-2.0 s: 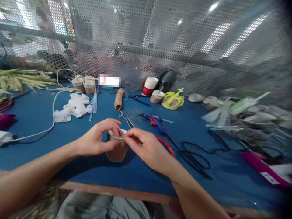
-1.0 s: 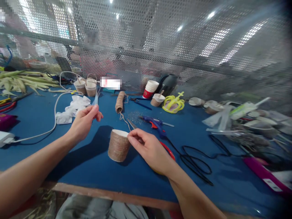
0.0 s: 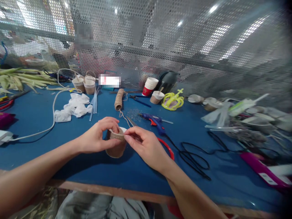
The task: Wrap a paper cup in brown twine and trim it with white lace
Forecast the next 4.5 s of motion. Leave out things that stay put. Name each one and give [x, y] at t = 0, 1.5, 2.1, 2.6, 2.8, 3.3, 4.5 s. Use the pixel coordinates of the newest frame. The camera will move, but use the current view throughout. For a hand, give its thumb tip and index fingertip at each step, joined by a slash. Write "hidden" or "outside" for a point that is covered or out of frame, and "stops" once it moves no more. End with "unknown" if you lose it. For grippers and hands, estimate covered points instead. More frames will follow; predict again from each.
twine-wrapped paper cup: [116, 144] [116, 139] [120, 138] [117, 136] [118, 135] stops
blue hot glue gun: [154, 121] [154, 121] [154, 121] [161, 120] [155, 128] [152, 137] [149, 139]
left hand: [120, 141]/[117, 138] [116, 134]/[113, 134] [118, 132]/[113, 133] [115, 132]/[110, 134] [115, 130]/[110, 133] stops
right hand: [126, 135]/[123, 137] [125, 139]/[123, 130] [154, 123]/[156, 125] [149, 126]/[151, 131] [143, 133]/[141, 137] [143, 142]/[150, 154] [140, 144]/[141, 149]

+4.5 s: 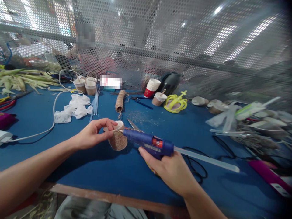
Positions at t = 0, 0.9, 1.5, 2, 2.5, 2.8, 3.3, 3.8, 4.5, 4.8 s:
blue hot glue gun: [150, 144] [153, 136] [152, 136] [152, 137] [152, 139] [152, 139] [151, 141] [152, 140] [152, 136] [152, 135]
right hand: [140, 148]/[141, 154] [143, 142]/[154, 158] [144, 141]/[153, 157] [144, 143]/[153, 157] [143, 144]/[152, 157] [143, 145]/[148, 155] [141, 147]/[143, 158] [143, 147]/[148, 160] [144, 143]/[154, 158] [143, 140]/[149, 152]

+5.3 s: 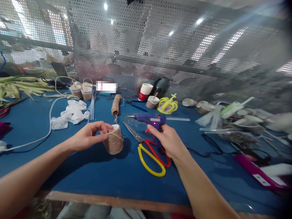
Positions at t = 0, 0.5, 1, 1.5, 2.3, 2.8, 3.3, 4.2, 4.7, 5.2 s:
twine-wrapped paper cup: [113, 139] [111, 144] [110, 147] [112, 153] [112, 161] [111, 165] [116, 152] [116, 149] [115, 149] [113, 151]
left hand: [110, 134]/[105, 137] [109, 135]/[104, 138] [110, 138]/[105, 140] [110, 142]/[106, 145] [107, 146]/[105, 146] [105, 148]/[103, 147] [109, 140]/[111, 141] [105, 124]/[102, 126] [97, 116]/[95, 121] [119, 144]/[117, 143]
right hand: [148, 124]/[149, 129] [149, 123]/[152, 127] [123, 139]/[126, 143] [126, 140]/[126, 141] [125, 143]/[120, 141] [125, 146]/[122, 147] [127, 142]/[126, 145] [127, 140]/[125, 144] [127, 139]/[126, 142] [122, 141]/[119, 143]

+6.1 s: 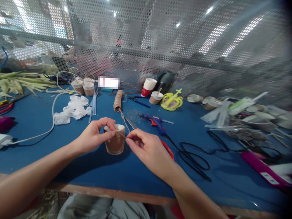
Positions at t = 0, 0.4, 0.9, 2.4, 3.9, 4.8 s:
twine-wrapped paper cup: [115, 140] [115, 138] [116, 137] stops
blue hot glue gun: [154, 121] [154, 121] [155, 120] [147, 138] [146, 138] [149, 131]
right hand: [128, 140]/[127, 143] [138, 127]/[137, 131] [156, 124]/[156, 123] [144, 144]/[134, 143] [142, 143]/[134, 143] [143, 137]/[150, 151]

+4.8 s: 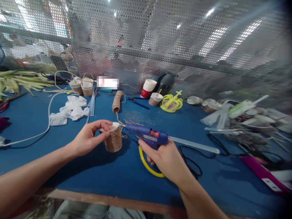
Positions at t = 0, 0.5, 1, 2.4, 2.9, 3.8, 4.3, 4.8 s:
blue hot glue gun: [148, 134] [147, 135] [148, 136] [148, 138] [148, 138] stops
right hand: [141, 140]/[148, 156] [140, 141]/[149, 157] [140, 142]/[150, 159] [140, 144]/[147, 156] [140, 144]/[147, 159] [139, 145]/[149, 160] [139, 146]/[148, 162] [138, 146]/[144, 160]

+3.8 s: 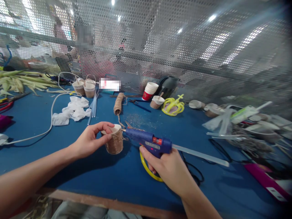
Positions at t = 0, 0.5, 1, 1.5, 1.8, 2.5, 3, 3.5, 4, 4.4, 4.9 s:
twine-wrapped paper cup: [114, 140] [114, 140] [114, 140] [114, 139] [114, 140] [114, 141] [111, 146] [109, 144] [109, 150] [110, 155] [110, 162]
blue hot glue gun: [150, 142] [149, 143] [148, 143] [147, 145] [149, 141] [158, 128] [154, 120] [156, 127] stops
left hand: [113, 134]/[109, 136] [112, 134]/[109, 136] [112, 133]/[109, 137] [112, 134]/[109, 137] [112, 134]/[109, 137] [110, 132]/[107, 134] [107, 134]/[104, 137] [107, 133]/[103, 136] [112, 139]/[107, 141] [109, 141]/[106, 144] [105, 144]/[103, 145]
right hand: [140, 147]/[150, 163] [140, 149]/[149, 165] [139, 149]/[145, 163] [138, 150]/[142, 161] [141, 147]/[147, 160] [147, 134]/[145, 137] [153, 120]/[155, 126] [117, 144]/[122, 140] [127, 138]/[126, 142] [128, 140]/[128, 143] [128, 141]/[123, 139]

